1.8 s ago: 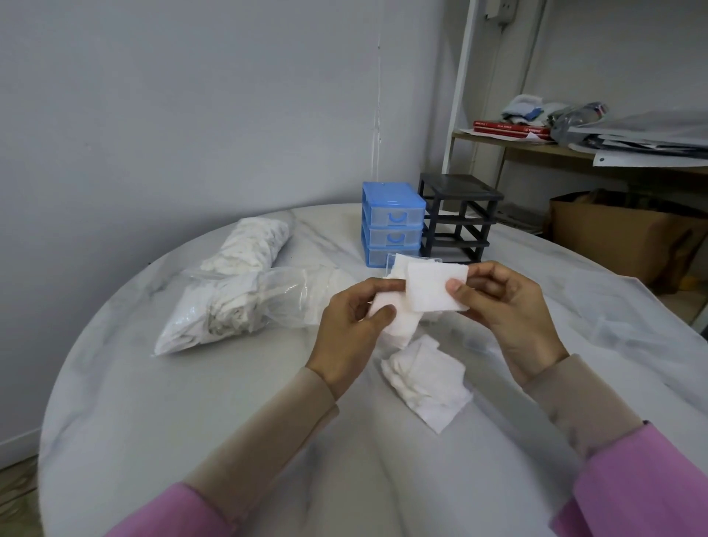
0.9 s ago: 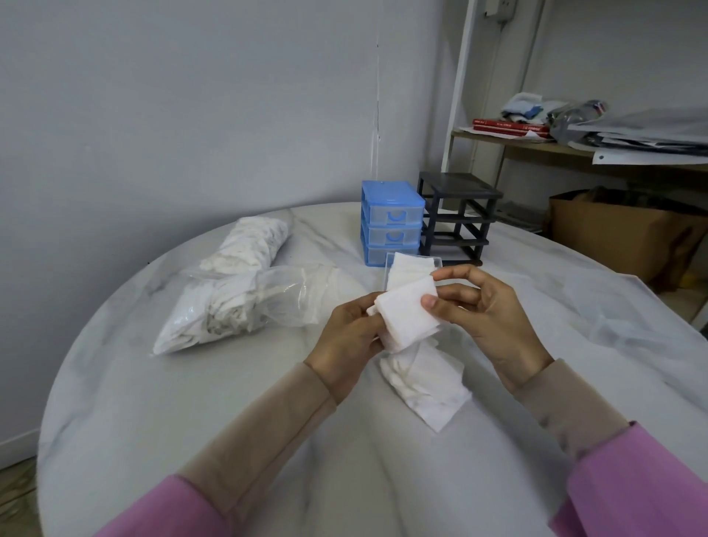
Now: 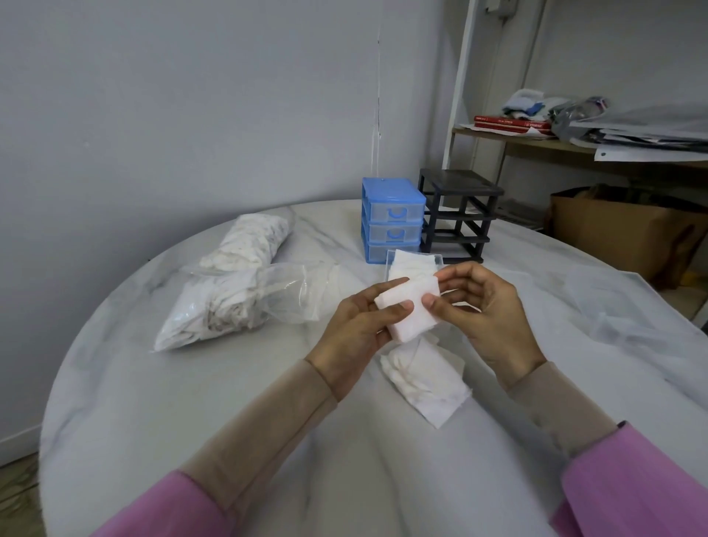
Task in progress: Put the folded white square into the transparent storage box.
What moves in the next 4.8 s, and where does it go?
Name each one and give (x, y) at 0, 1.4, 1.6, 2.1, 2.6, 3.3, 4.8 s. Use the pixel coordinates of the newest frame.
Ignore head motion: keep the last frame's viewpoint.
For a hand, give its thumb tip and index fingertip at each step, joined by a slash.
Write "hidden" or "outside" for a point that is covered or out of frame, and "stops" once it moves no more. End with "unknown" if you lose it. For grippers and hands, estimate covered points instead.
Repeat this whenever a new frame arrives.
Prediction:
white cotton pad stack: (409, 309) (437, 302) (469, 283) (512, 293) (513, 316) (506, 323) (455, 305)
left hand: (408, 305)/(412, 281) (420, 308)/(411, 281) (446, 280)/(438, 261) (483, 289)/(492, 270) (488, 287)/(495, 280) (491, 300)/(498, 293) (398, 323)/(411, 319)
right hand: (418, 297)/(433, 277) (443, 298)/(448, 279) (475, 279)/(483, 261) (518, 285)/(521, 274) (524, 298)/(518, 289) (512, 312)/(500, 304) (450, 329)/(432, 325)

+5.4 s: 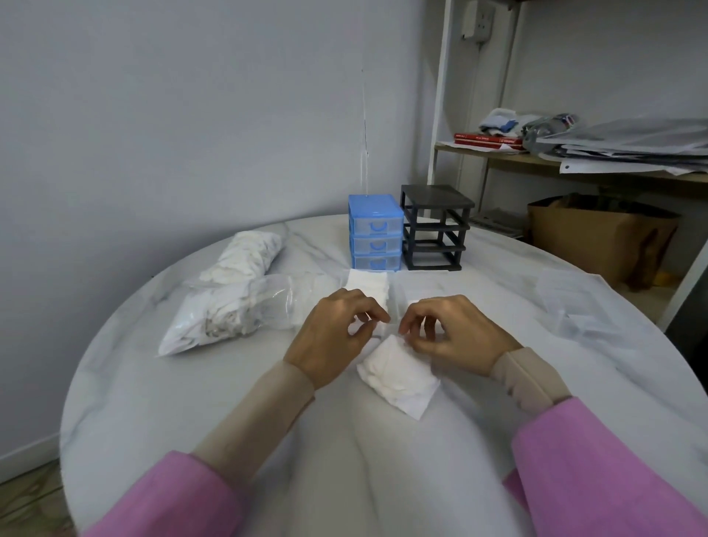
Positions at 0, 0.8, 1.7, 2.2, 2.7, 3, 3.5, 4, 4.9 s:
white cotton pad stack: (396, 361) (406, 358) (345, 288) (342, 302) (339, 301) (345, 303) (362, 307) (381, 301) (372, 300)
white cotton square: hidden hidden hidden (405, 363) (405, 347) (406, 322) (388, 307) (387, 299) hidden
left hand: (370, 320)/(388, 318) (370, 325)/(390, 326) (335, 301)/(325, 298) (337, 309)/(360, 292) (335, 312)/(356, 292) (344, 304)/(358, 292) (370, 314)/(352, 267) (363, 298)/(381, 291) (366, 299)/(374, 285)
right hand: (409, 335)/(400, 334) (399, 341)/(402, 335) (392, 372)/(384, 351) (395, 371)/(390, 353) (403, 337)/(396, 337) (403, 319)/(395, 305) (397, 311)/(397, 298) (393, 301)/(399, 291) (385, 305)/(401, 301)

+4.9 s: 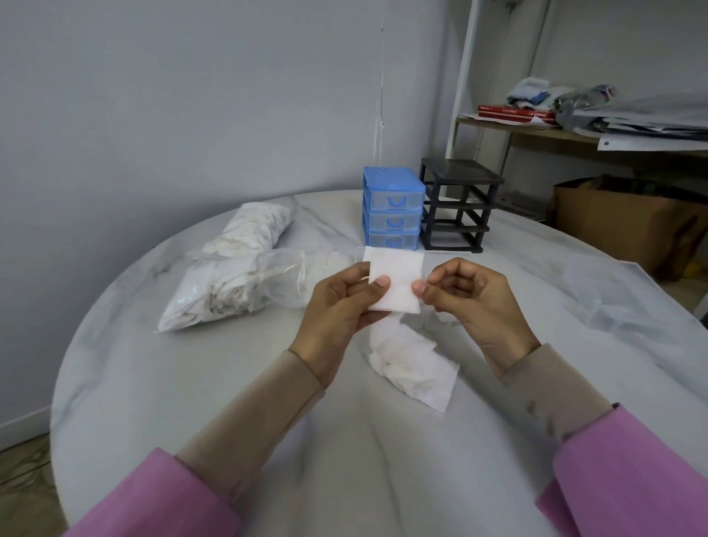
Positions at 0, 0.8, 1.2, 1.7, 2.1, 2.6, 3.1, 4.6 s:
white cotton pad stack: (395, 280) (360, 275) (364, 281) (374, 290) (385, 292) (396, 288) (401, 292) (411, 304)
white cotton squares: hidden (409, 336) (416, 291) (438, 267) (447, 263) (429, 290) (425, 298) hidden
left hand: (388, 279)/(397, 263) (361, 277)/(375, 254) (367, 283)/(382, 263) (366, 275)/(388, 264) (375, 293)/(378, 262) (378, 290)/(397, 270) (376, 272)/(400, 266) (393, 290)/(413, 285)
right hand: (409, 286)/(428, 282) (401, 310)/(398, 309) (436, 272)/(446, 264) (441, 262)/(453, 248) (440, 264)/(436, 250) (412, 290)/(412, 275) (405, 293)/(417, 296) (405, 289)/(412, 291)

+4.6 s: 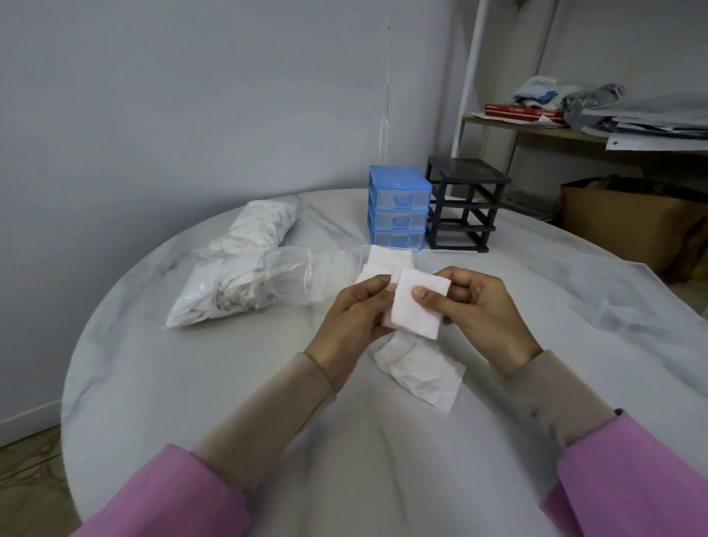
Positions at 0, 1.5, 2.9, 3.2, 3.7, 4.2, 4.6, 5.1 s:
white cotton pad stack: (463, 302) (463, 302) (463, 302) (463, 302) (471, 300) (487, 305) (487, 305) hidden
white cotton pad stack: (417, 302) (405, 274) (494, 257) (491, 270) (511, 262) (494, 265) (492, 286) (489, 289)
left hand: (399, 289)/(420, 283) (400, 282)/(387, 245) (394, 293)/(423, 291) (434, 277)/(449, 270) (444, 285)/(462, 274) (413, 266)/(439, 243) (472, 286)/(480, 261) (486, 302)/(471, 264)
right hand: (411, 288)/(419, 289) (420, 288)/(426, 276) (506, 257)/(508, 253) (505, 267)/(499, 259) (524, 272)/(520, 264) (505, 272)/(501, 264) (488, 280)/(479, 275) (492, 280)/(475, 263)

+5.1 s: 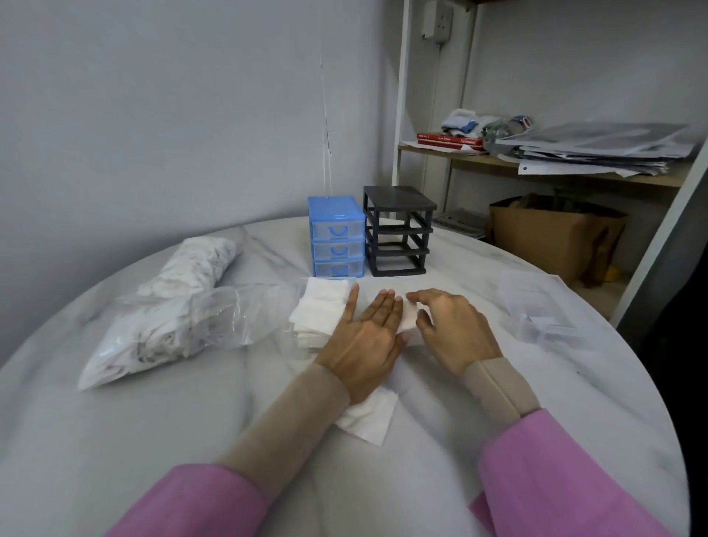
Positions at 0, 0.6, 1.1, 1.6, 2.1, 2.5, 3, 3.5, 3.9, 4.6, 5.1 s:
white cotton pad stack: (409, 318) (399, 324) (382, 333) stops
white cotton pad stack: (371, 415) (371, 415) (371, 415) (348, 402) (351, 397) (356, 331) (358, 332) (338, 330) (341, 331) (346, 339) (347, 340)
left hand: (413, 328)/(403, 290) (403, 343)/(398, 302) (363, 321)/(385, 304) (305, 345)/(328, 353) (311, 335)/(330, 340) (349, 335)/(338, 313) (329, 327)/(330, 312) (323, 320)/(333, 323) (321, 321)/(331, 322) (322, 314)/(340, 322) (321, 314)/(339, 319)
right hand: (422, 304)/(407, 288) (404, 334)/(400, 303) (405, 327)/(380, 299) (339, 385)/(324, 360) (335, 380)/(332, 363) (353, 326)/(375, 322) (351, 327)/(349, 304) (359, 313)/(380, 308) (371, 297)/(373, 290) (353, 312)/(359, 309) (352, 311)/(356, 308)

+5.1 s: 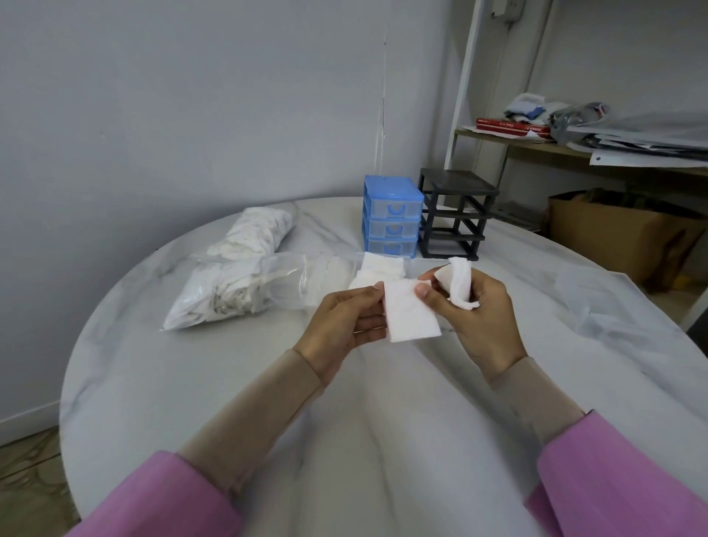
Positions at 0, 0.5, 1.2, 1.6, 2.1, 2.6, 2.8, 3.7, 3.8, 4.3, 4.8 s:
white cotton pad stack: (410, 310) (411, 310) (390, 303) (388, 308) (407, 303) (409, 310) (409, 308) (403, 308) (404, 308) (405, 306) (407, 313)
left hand: (384, 284)/(402, 291) (385, 283)/(401, 293) (380, 297)/(362, 286) (379, 304)/(400, 302) (388, 307)/(382, 271) (386, 293)/(408, 295) (387, 291)/(410, 293) (386, 286)/(403, 289) (384, 286)/(402, 289) (378, 286)/(395, 291) (385, 286)/(405, 292)
right hand: (416, 284)/(421, 281) (416, 283)/(424, 282) (437, 278)/(466, 263) (440, 275)/(438, 268) (414, 288)/(435, 273) (410, 292)/(416, 292) (409, 291)/(420, 293) (416, 283)/(418, 279) (416, 279)/(418, 276) (431, 276)/(430, 270) (404, 296)/(402, 287)

